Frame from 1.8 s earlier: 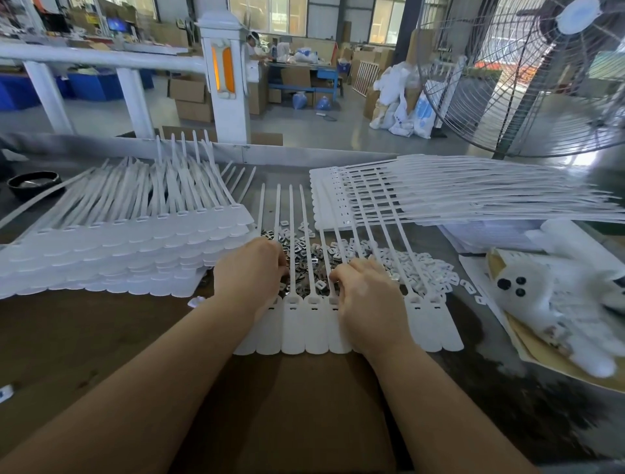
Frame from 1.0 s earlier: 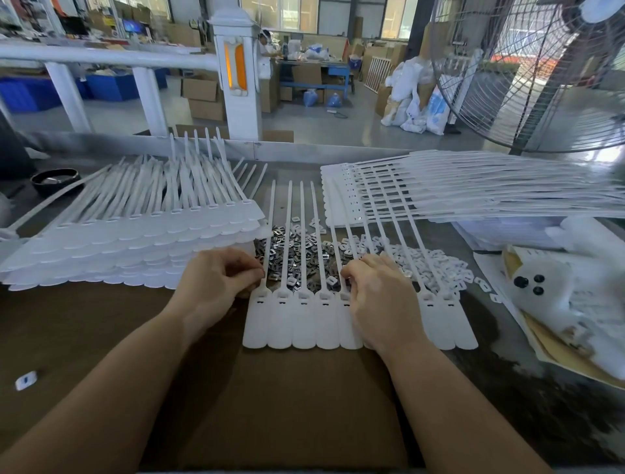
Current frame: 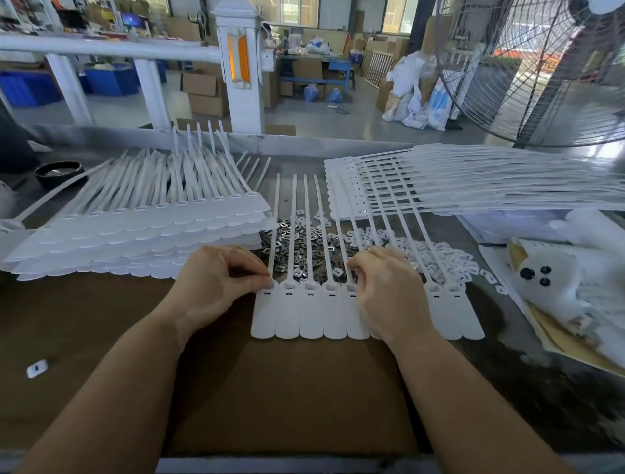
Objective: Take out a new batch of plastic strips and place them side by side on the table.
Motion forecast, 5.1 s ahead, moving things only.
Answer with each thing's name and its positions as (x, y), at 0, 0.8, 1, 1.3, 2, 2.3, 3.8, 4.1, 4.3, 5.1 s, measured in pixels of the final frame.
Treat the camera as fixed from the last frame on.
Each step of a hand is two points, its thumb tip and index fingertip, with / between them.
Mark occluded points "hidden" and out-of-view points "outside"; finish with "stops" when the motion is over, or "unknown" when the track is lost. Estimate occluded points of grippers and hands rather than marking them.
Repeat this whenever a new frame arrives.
left hand: (273, 283)/(273, 276) (269, 290)/(277, 285) (267, 285)/(275, 280) (267, 286)/(273, 280) (274, 254)/(282, 251) (279, 262)/(282, 265) (346, 265)/(347, 261) stops
right hand: (366, 270)/(354, 272) (367, 267)/(355, 269) (366, 266)/(354, 270) (368, 268)/(355, 270) (366, 267)/(355, 272) (365, 268)/(354, 271) (353, 257)/(345, 254) (353, 258)/(345, 250) (356, 254)/(351, 255) (351, 257)/(350, 265)

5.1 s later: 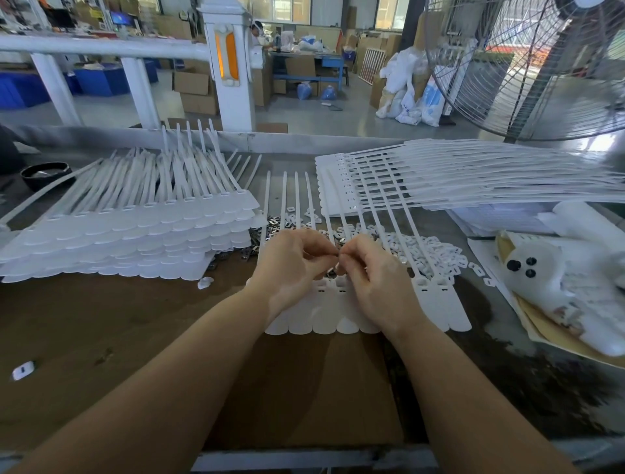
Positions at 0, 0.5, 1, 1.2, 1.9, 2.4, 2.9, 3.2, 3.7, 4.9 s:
small metal clip: (338, 256) (288, 264) (281, 279) (281, 281) stops
left hand: (337, 259)/(340, 255) (289, 265)/(291, 265) (286, 275)/(280, 276) (286, 280)/(277, 277) (286, 282)/(279, 277) (284, 263)/(290, 264) (296, 243)/(297, 251) (311, 255)/(314, 254) (324, 245)/(324, 238) (290, 248)/(293, 250)
right hand: (340, 253)/(339, 261) (339, 269)/(334, 265) (339, 269)/(334, 266) (339, 269)/(334, 267) (340, 268)/(334, 265) (340, 269)/(334, 266) (340, 269)/(334, 266) (338, 267)/(332, 263) (340, 263)/(332, 259) (344, 266)/(333, 261)

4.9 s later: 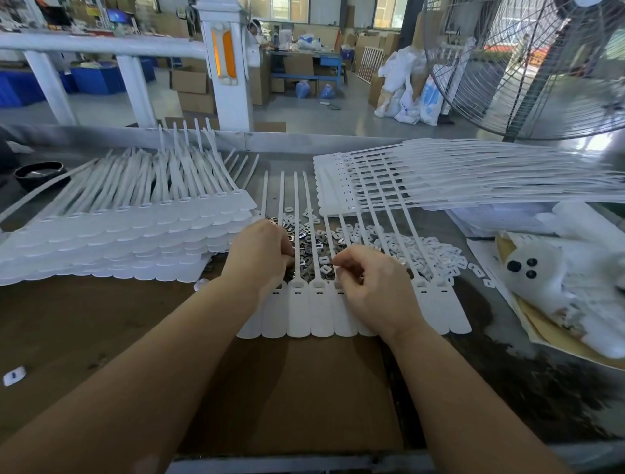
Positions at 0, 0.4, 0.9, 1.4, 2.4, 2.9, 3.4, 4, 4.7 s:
small metal clip: hidden (295, 265) (304, 360) (304, 360) (306, 283) (298, 281) (297, 287) stops
left hand: (287, 250)/(291, 251) (297, 267)/(299, 265) (299, 273)/(305, 274) (298, 255)/(305, 255) (308, 284)/(313, 284) (300, 268)/(303, 274) (306, 277)/(308, 274) (303, 252)/(304, 256) (304, 242)/(304, 244)

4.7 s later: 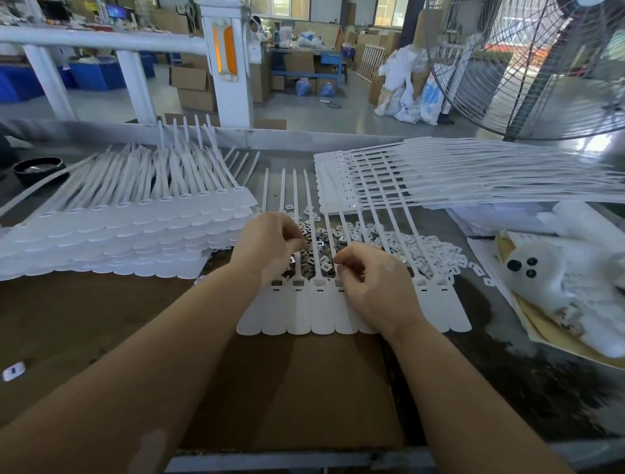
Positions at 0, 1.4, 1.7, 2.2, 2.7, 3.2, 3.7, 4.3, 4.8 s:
small metal clip: (306, 243) (328, 260) (331, 267) (320, 280) stops
left hand: (305, 239)/(305, 241) (327, 253)/(331, 261) (323, 264)/(322, 263) (337, 286)/(320, 269) (335, 289)/(315, 275) (332, 289)/(317, 272) (334, 289)/(320, 276) stops
right hand: (344, 266)/(334, 261) (333, 260)/(330, 265) (333, 264)/(331, 269) (315, 273)/(320, 280) (322, 284)/(319, 283) (327, 256)/(327, 258) (335, 240)/(319, 224) (333, 232)/(330, 233) (346, 247)/(344, 256)

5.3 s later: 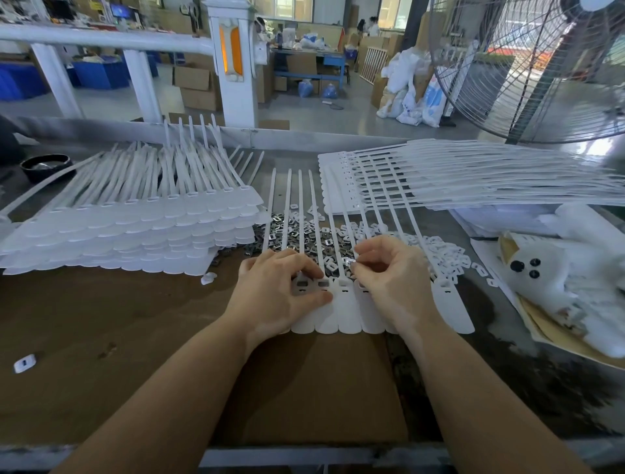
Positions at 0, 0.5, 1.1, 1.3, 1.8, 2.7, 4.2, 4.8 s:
small metal clip: (350, 262) (347, 268) (343, 282) stops
small metal clip: hidden hidden hidden hidden hidden (337, 243) (358, 246) (363, 282)
right hand: (352, 263)/(349, 251) (347, 267)/(343, 263) (342, 277)/(343, 281) (343, 277)/(341, 279) (351, 255)/(341, 253) (341, 238)/(337, 235) (363, 247)/(356, 243) (366, 277)/(359, 280)

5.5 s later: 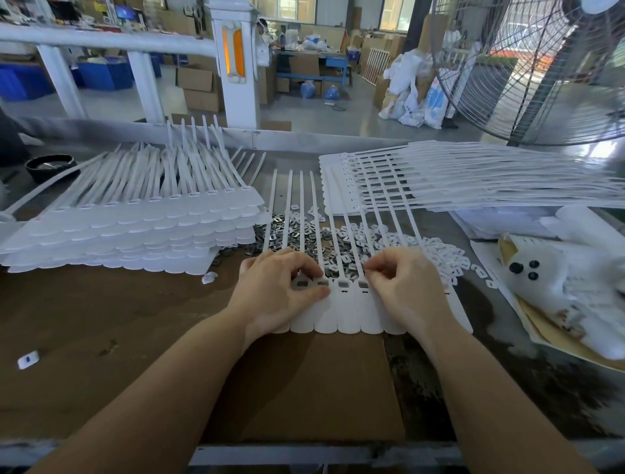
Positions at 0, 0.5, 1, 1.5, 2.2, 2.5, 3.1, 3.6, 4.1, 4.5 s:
small metal clip: hidden hidden hidden (364, 255) (377, 265) (380, 277) (380, 284) stops
left hand: (333, 282)/(324, 275) (307, 244)/(310, 237) (305, 239)/(310, 243) (357, 261)/(363, 257) (357, 279)/(360, 273) stops
right hand: (369, 266)/(361, 264) (364, 262)/(360, 263) (365, 263)/(360, 265) (370, 254)/(359, 251) (379, 261)/(376, 260) (379, 269)/(375, 270) (381, 267)/(373, 267) (400, 274)/(377, 280) (400, 274)/(375, 279) (400, 272)/(376, 273)

